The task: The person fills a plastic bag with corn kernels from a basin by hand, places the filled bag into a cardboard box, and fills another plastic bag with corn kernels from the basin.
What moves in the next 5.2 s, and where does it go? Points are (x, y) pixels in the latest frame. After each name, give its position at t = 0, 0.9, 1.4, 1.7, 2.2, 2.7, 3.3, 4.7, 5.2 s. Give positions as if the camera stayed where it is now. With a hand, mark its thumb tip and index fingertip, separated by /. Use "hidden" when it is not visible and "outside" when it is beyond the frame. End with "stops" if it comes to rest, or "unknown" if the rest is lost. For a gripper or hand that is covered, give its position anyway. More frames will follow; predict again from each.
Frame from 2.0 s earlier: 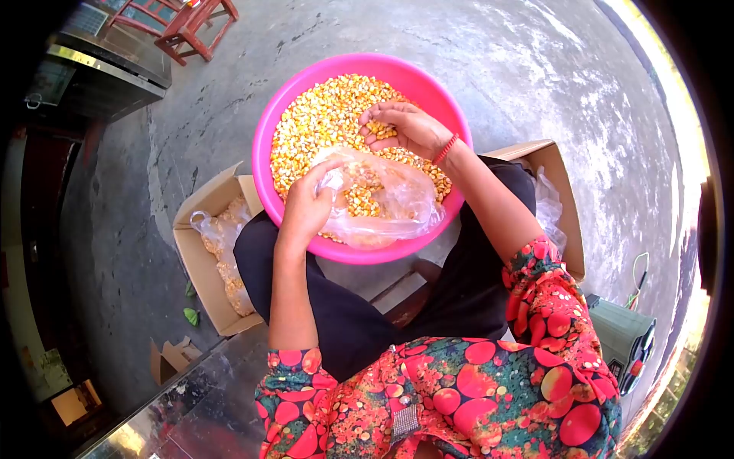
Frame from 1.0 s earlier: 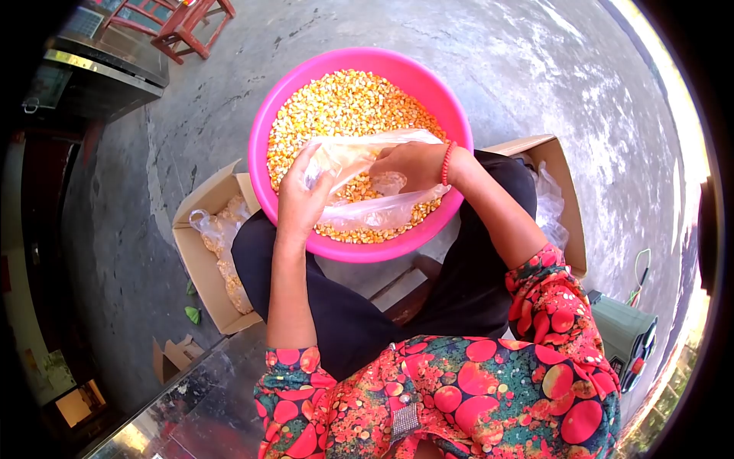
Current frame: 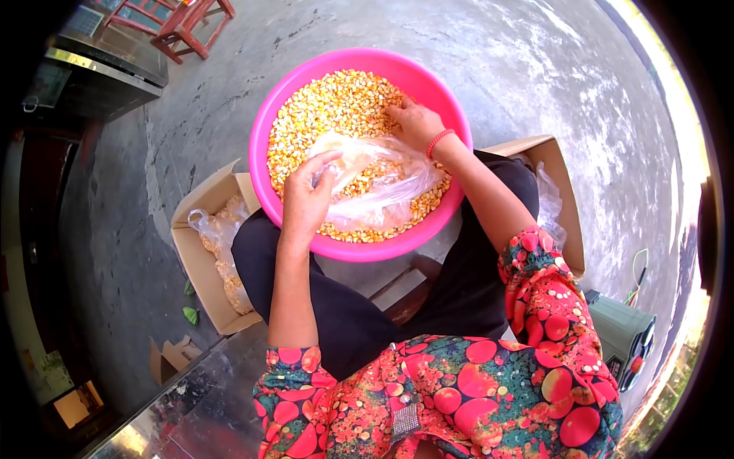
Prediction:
clear plastic bag: (373, 184) (373, 186) (359, 184) (371, 187) (375, 185) (375, 189) (370, 182) (363, 174) (361, 169)
left hand: (334, 169)/(340, 154) (335, 170)/(337, 153) (313, 160)/(306, 138) (344, 172)/(323, 140) (343, 177)/(321, 141) (338, 173)/(316, 138) (330, 170)/(312, 139) (329, 174)/(302, 141) (325, 175)/(305, 142)
right hand: (394, 124)/(391, 114) (365, 133)/(356, 140) (386, 242)/(393, 232) (374, 187)/(368, 192) (406, 144)/(412, 138) (392, 149)/(399, 152) (395, 137)/(399, 141) (406, 134)/(404, 131) (407, 107)/(399, 110)

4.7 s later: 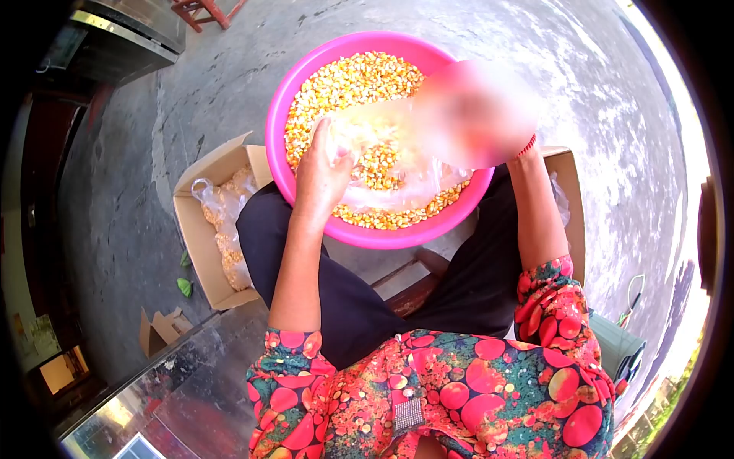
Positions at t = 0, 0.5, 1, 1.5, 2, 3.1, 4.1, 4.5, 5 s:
clear plastic bag: (390, 157) (385, 152) (407, 177) (411, 159) (400, 167) (411, 170) (413, 166) (410, 174) (410, 165)
left hand: (350, 154)/(326, 117) (346, 154)/(329, 118) (380, 194)/(386, 152) (390, 186)/(345, 108) (390, 190)/(352, 112) (366, 161)/(381, 144) (365, 167)/(383, 152) (367, 169)/(386, 159) (353, 153)/(362, 138)
right hand: (444, 122)/(441, 119) (439, 96)/(430, 98) (418, 124)/(411, 104) (426, 69)/(415, 78) (396, 161)/(390, 149) (393, 110)/(393, 115) (416, 95)/(413, 84) (393, 121)/(391, 117) (411, 78)/(394, 92)

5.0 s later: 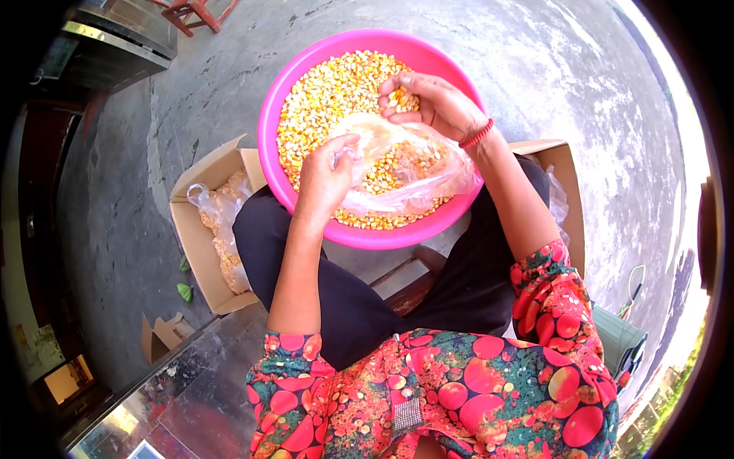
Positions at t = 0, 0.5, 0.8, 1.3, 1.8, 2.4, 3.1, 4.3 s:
clear plastic bag: (405, 165) (410, 164) (403, 174) (407, 170) (394, 155) (408, 159) (398, 168) (397, 159)
left hand: (348, 154)/(356, 139) (354, 170)/(371, 157) (357, 168)/(373, 155) (355, 168)/(364, 156) (352, 178)/(361, 168) (363, 174)/(365, 162) (356, 162)/(363, 154) (343, 149)/(355, 126)
right hand: (403, 77)/(386, 92) (411, 86)/(402, 83) (392, 127)/(392, 114) (389, 102)/(386, 111) (327, 243)/(308, 236) (322, 260)/(321, 258) (388, 108)/(384, 100) (410, 80)/(402, 78)

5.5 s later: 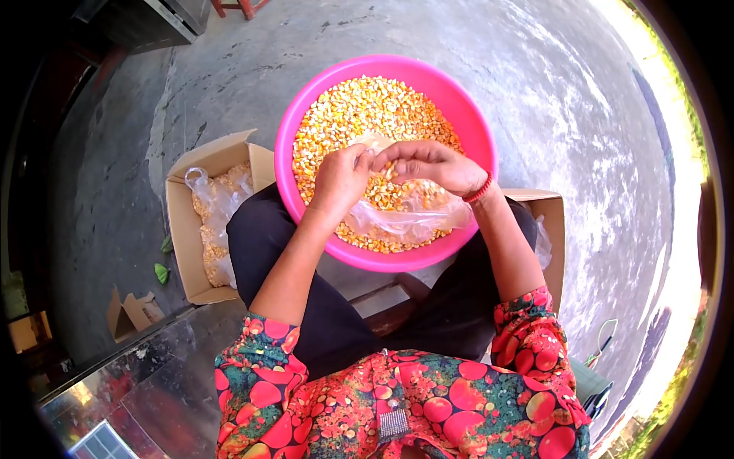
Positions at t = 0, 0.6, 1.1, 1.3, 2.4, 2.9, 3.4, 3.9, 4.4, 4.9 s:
clear plastic bag: (407, 197) (412, 195) (410, 197) (411, 192) (407, 197) (408, 193) (420, 181) (430, 196) (435, 199) (437, 201)
left hand: (371, 152)/(368, 156) (384, 164)/(382, 163) (383, 167)/(382, 168) (379, 162)/(378, 162) (375, 161)/(375, 156) (375, 162)/(376, 159) (377, 163)/(377, 170) (388, 168)/(387, 167) (391, 174)/(400, 158) (394, 175)/(401, 161)
right hand: (398, 169)/(378, 170) (417, 135)/(418, 124) (410, 125)/(402, 132) (423, 108)/(414, 116) (403, 158)/(403, 151) (421, 124)/(413, 132) (358, 232)/(341, 218) (314, 285)/(307, 273) (322, 270)/(322, 256) (319, 274)/(308, 264)

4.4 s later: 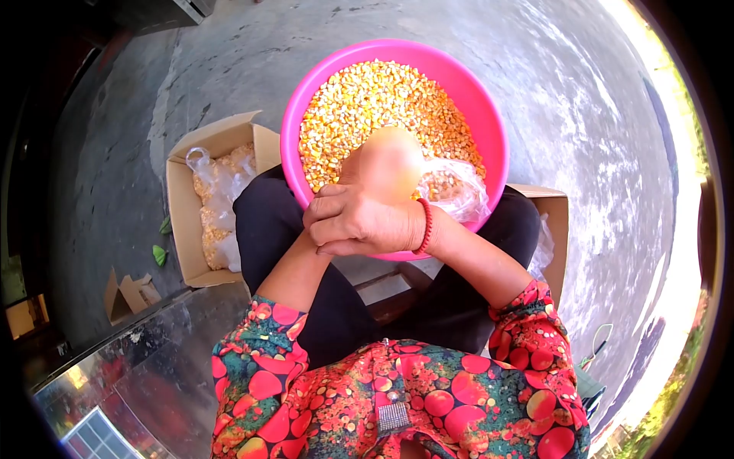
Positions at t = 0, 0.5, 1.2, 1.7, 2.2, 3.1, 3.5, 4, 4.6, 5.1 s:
clear plastic bag: (445, 188) (447, 190) (411, 182) (412, 175) (424, 183) stops
left hand: (401, 160)/(411, 144) (404, 160)/(412, 147) (393, 146)/(388, 138) (377, 132)/(375, 135) (395, 152)/(397, 150) (387, 142)/(387, 137) (387, 141)/(385, 141) (391, 159)/(390, 161) (388, 149)/(385, 148) (388, 146)/(385, 147)
right hand: (327, 255)/(328, 240) (324, 259)/(313, 248) (411, 181)/(403, 172) (434, 177)/(418, 149) (455, 121)/(450, 115) (453, 101)/(440, 106) (418, 144)/(405, 146) (421, 145)/(420, 135) (448, 101)/(431, 100) (433, 123)/(418, 122)

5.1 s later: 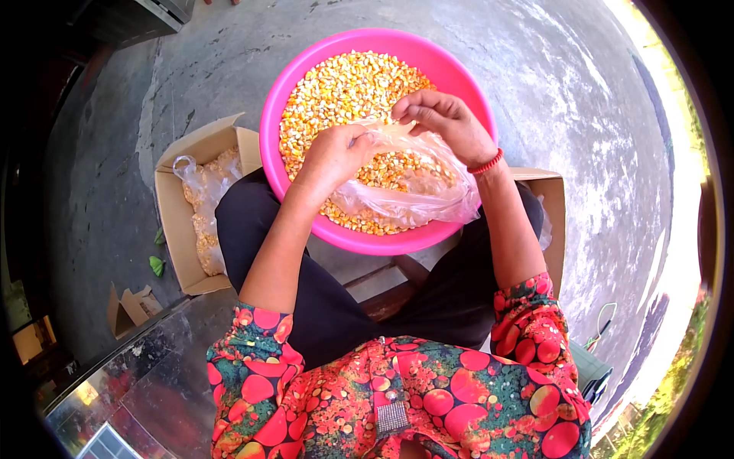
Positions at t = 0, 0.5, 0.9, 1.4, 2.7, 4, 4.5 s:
left hand: (369, 138)/(368, 139) (371, 151)/(369, 156) (370, 145)/(369, 148) (365, 136)/(364, 136) (370, 143)/(367, 151) (378, 153)/(379, 158) (368, 140)/(371, 142)
right hand: (413, 111)/(398, 111) (396, 135)/(401, 130) (417, 96)/(404, 101) (395, 141)/(372, 141) (421, 94)/(408, 94) (404, 105)/(395, 109) (403, 156)/(388, 152)

